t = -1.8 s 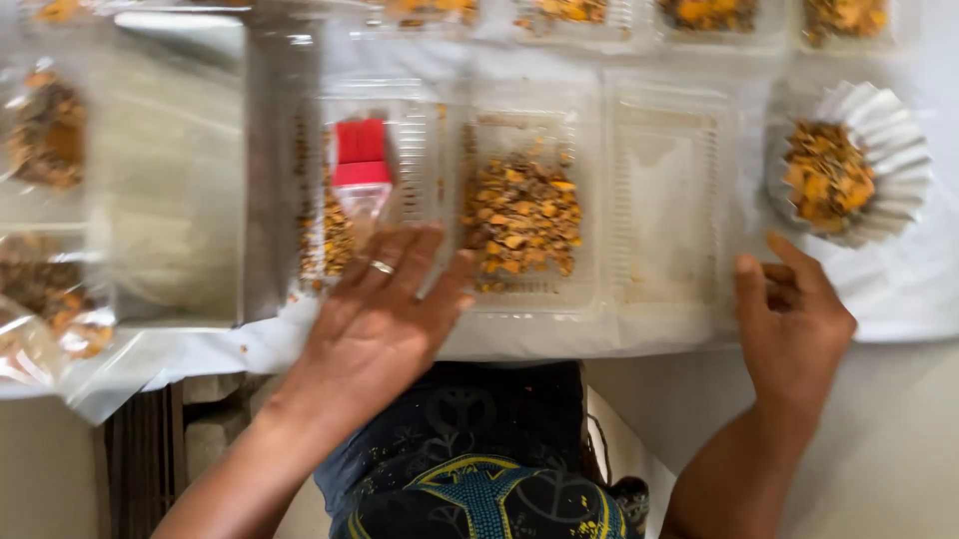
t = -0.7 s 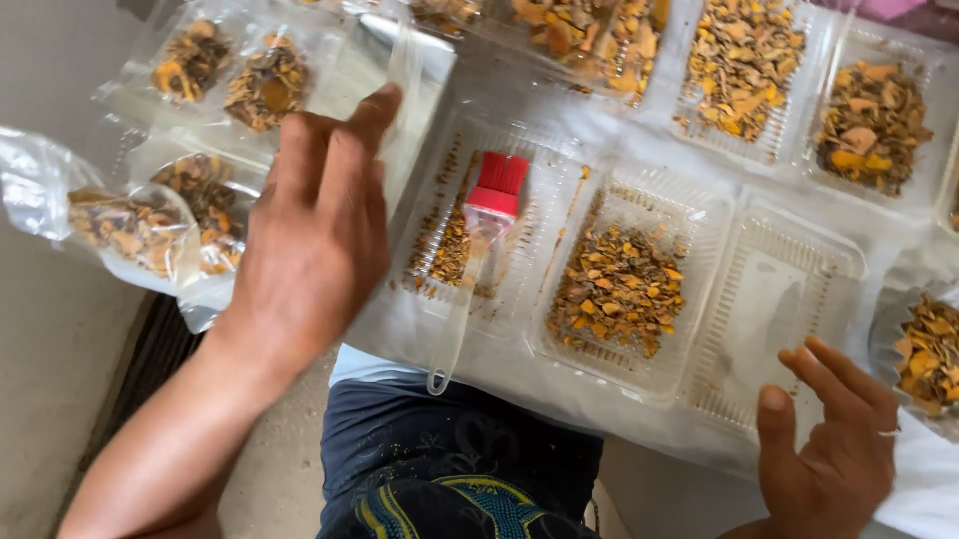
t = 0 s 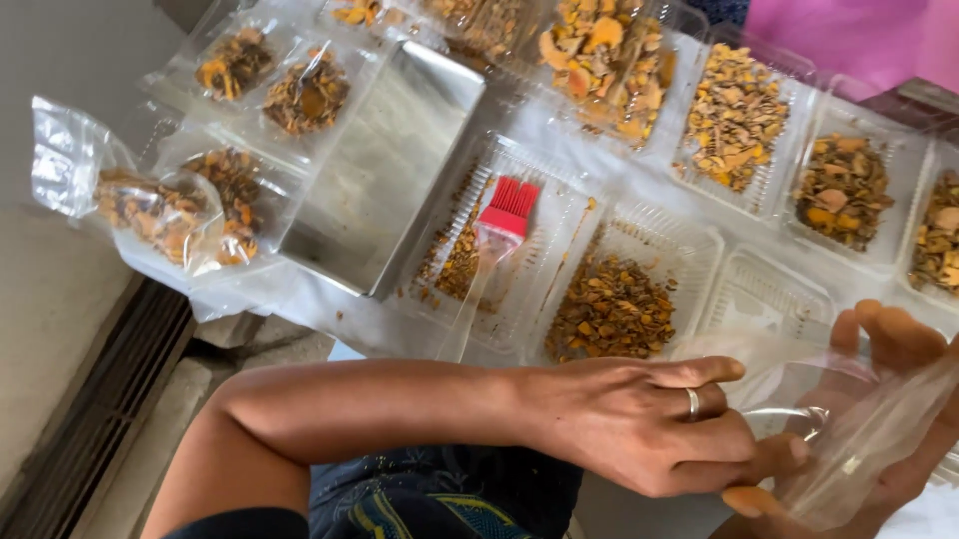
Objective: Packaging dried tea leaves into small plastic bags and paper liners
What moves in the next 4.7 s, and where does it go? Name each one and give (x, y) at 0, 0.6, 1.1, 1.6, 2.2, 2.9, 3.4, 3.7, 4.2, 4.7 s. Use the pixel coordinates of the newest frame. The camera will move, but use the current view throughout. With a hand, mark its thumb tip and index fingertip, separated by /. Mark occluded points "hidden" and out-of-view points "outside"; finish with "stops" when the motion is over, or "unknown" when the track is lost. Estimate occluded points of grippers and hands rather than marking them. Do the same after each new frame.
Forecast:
small clear plastic bag: (832, 424) (766, 382) (746, 411) (768, 406) (753, 405) (731, 407) (770, 392) (770, 392) (778, 376) (778, 374)
left hand: (736, 445)/(801, 447) (744, 358)/(780, 348) (680, 403)/(767, 408) (707, 413)/(789, 394) (691, 407)/(781, 401) (682, 386)/(776, 393) (710, 404)/(767, 369) (668, 395)/(762, 373) (632, 393)/(728, 381) (644, 394)/(718, 375)
right hand: (826, 434)/(958, 355) (667, 392)/(846, 330) (693, 389)/(798, 367) (706, 398)/(864, 367) (710, 427)/(824, 373) (702, 421)/(767, 354) (695, 381)/(834, 329) (682, 396)/(842, 338) (686, 382)/(856, 325) (685, 383)/(854, 324)

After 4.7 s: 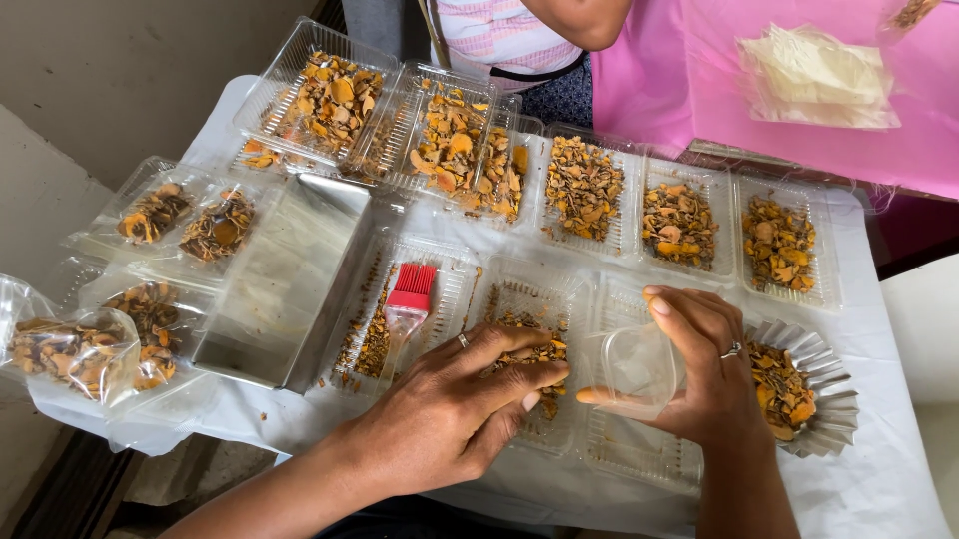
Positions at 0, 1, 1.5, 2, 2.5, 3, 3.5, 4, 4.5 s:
small clear plastic bag: (635, 368) (637, 365) (639, 362) (682, 340) (619, 349) (601, 345) (600, 353) (600, 343) (600, 342)
handful of dried orange slices: hidden hidden hidden hidden (540, 360) (540, 348) (574, 345) (574, 338) (574, 337)
left hand: (516, 403)/(562, 369) (512, 391)/(549, 357) (499, 395)/(541, 361) (464, 366)/(488, 370) (492, 372)/(533, 362) (490, 337)/(539, 324) (530, 353)/(583, 309) (548, 361)/(597, 302) (523, 351)/(592, 295)
right hand: (577, 398)/(658, 309) (577, 396)/(658, 307) (581, 395)/(663, 304) (635, 413)/(693, 269) (598, 421)/(611, 284) (580, 412)/(596, 289) (569, 413)/(589, 295) (567, 406)/(591, 290) (571, 404)/(597, 280)

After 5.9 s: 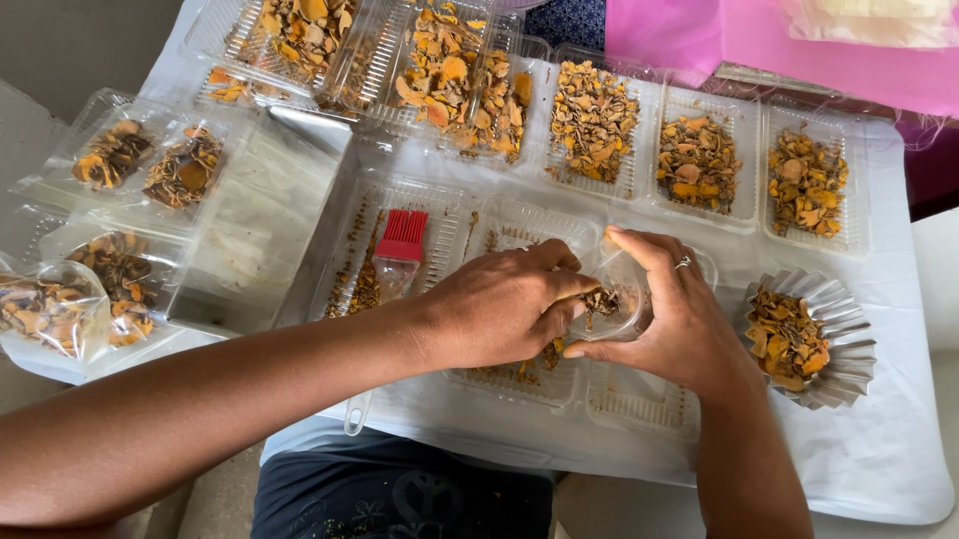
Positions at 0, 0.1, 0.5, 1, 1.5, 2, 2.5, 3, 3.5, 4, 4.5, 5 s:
small clear plastic bag: (613, 298) (613, 298) (611, 298) (613, 299) (611, 303) (616, 306) (620, 307) (657, 299) (637, 304) (634, 303) (620, 300) (616, 294)
handful of dried orange slices: (598, 302) (598, 302) (595, 304) (598, 304) (591, 307) (604, 317) (608, 317) (653, 306) (632, 311) (628, 311) (616, 312) (608, 305)
handful of dried orange slices: hidden hidden hidden hidden hidden hidden hidden hidden hidden (544, 299) (556, 280) (568, 264)
left hand: (569, 308)/(598, 286) (571, 309)/(595, 284) (568, 311)/(594, 287) (573, 313)/(596, 284) (565, 316)/(594, 289) (586, 327)/(606, 307) (584, 387)/(618, 296) (528, 354)/(562, 265) (510, 326)/(547, 296) (515, 319)/(540, 311) (568, 305)/(586, 259) (584, 292)/(600, 246)
right hand: (575, 361)/(616, 231) (574, 361)/(614, 231) (573, 361)/(611, 233) (574, 361)/(615, 233) (571, 361)/(610, 235) (572, 348)/(618, 242) (570, 351)/(624, 246) (598, 342)/(680, 230) (584, 348)/(649, 235) (581, 349)/(646, 237) (576, 362)/(636, 232) (573, 354)/(630, 225)

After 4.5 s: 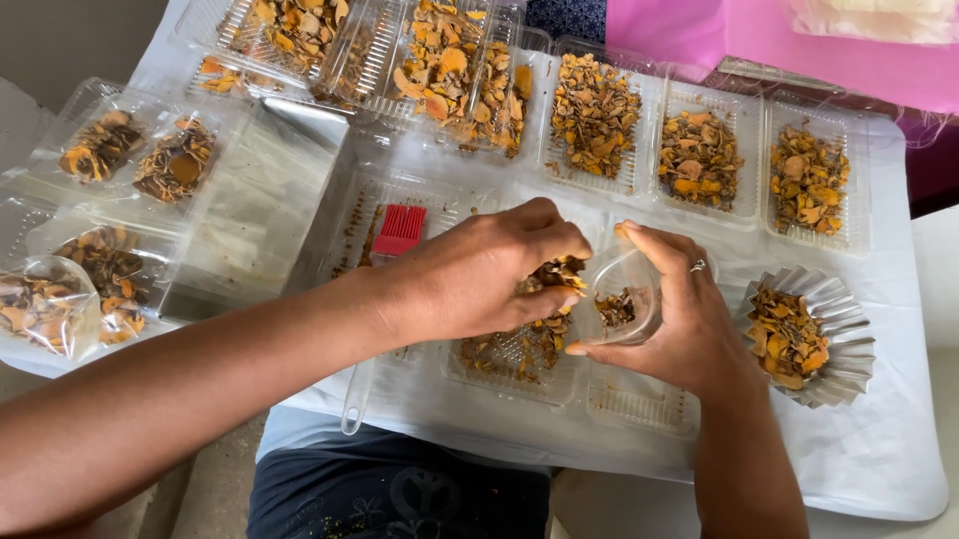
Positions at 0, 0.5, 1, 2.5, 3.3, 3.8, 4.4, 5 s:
small clear plastic bag: (620, 296) (616, 291) (617, 290) (625, 298) (622, 301) (619, 300) (617, 301) (637, 317)
handful of dried orange slices: (556, 275) (570, 260) (593, 279) (619, 301) (619, 306) (616, 306) (617, 306) hidden
left hand: (568, 301)/(587, 255) (585, 289)/(602, 242) (587, 296)/(627, 228) (587, 378)/(613, 310) (584, 375)/(604, 308) (582, 370)/(604, 306) (589, 385)/(613, 308) (595, 340)/(608, 282)
right hand: (575, 358)/(637, 228) (572, 350)/(631, 220) (574, 345)/(633, 216) (577, 357)/(639, 228) (571, 357)/(640, 233) (572, 359)/(636, 233) (570, 358)/(632, 235) (582, 370)/(656, 255)

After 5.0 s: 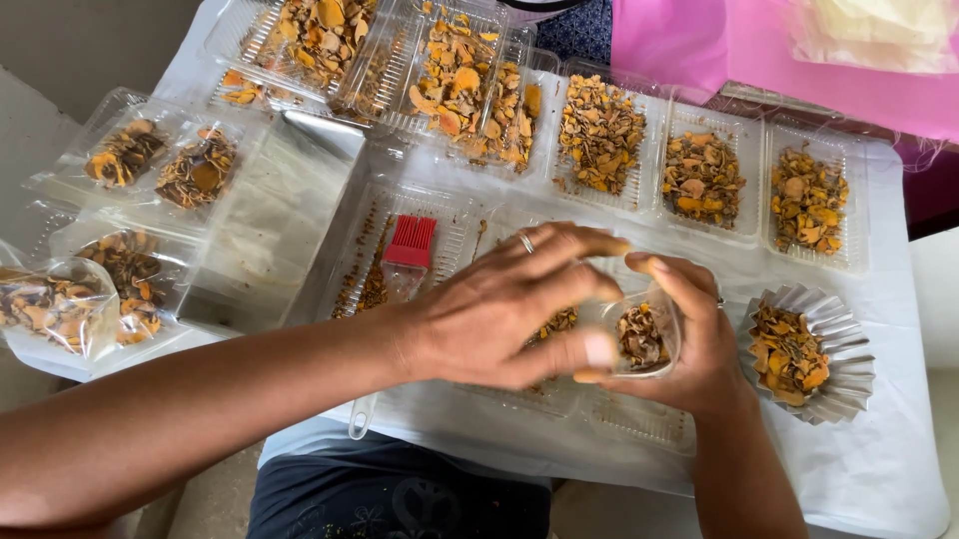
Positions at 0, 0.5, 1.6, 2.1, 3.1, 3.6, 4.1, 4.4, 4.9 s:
small clear plastic bag: (641, 329) (641, 330) (631, 329) (631, 325) (659, 337) (670, 311) (647, 328) (646, 326) (673, 328)
left hand: (601, 350)/(614, 295) (520, 364)/(561, 300) (532, 324)/(546, 327) (507, 304)/(550, 305) (595, 339)/(662, 294) (543, 395)/(589, 299) (531, 352)/(555, 355) (505, 306)/(550, 310) (610, 329)/(674, 284)
right hand: (586, 381)/(661, 269) (584, 380)/(661, 268) (574, 378)/(643, 267) (575, 378)/(648, 260) (592, 342)/(670, 243) (611, 377)/(691, 240) (602, 401)/(663, 257) (599, 396)/(662, 254) (599, 358)/(667, 264)

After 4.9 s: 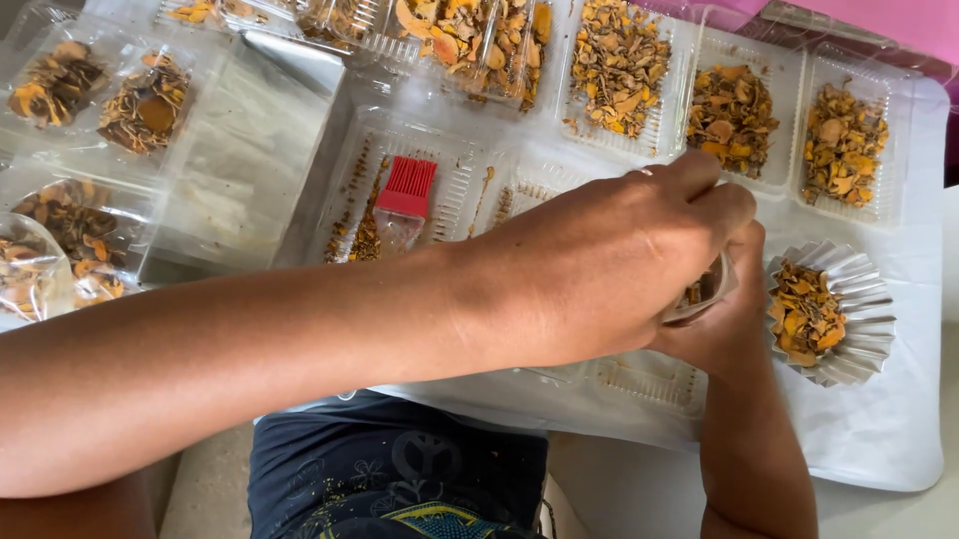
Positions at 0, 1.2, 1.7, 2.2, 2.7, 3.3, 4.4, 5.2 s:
small clear plastic bag: (701, 290) (682, 274) (710, 297) (703, 267) (652, 244) (617, 229) (625, 227) (617, 228)
left hand: (639, 295)/(719, 247) (493, 301)/(504, 317) (634, 262)/(704, 258) (680, 367)/(730, 244) (642, 363)/(633, 257) (547, 330)/(565, 238) (540, 305)/(535, 311) (489, 320)/(509, 322)
right hand: (616, 320)/(700, 218) (621, 344)/(703, 203) (584, 211)/(673, 169) (636, 330)/(713, 174) (594, 292)/(659, 159) (580, 289)/(617, 161) (594, 274)/(611, 168) (592, 280)/(607, 170)

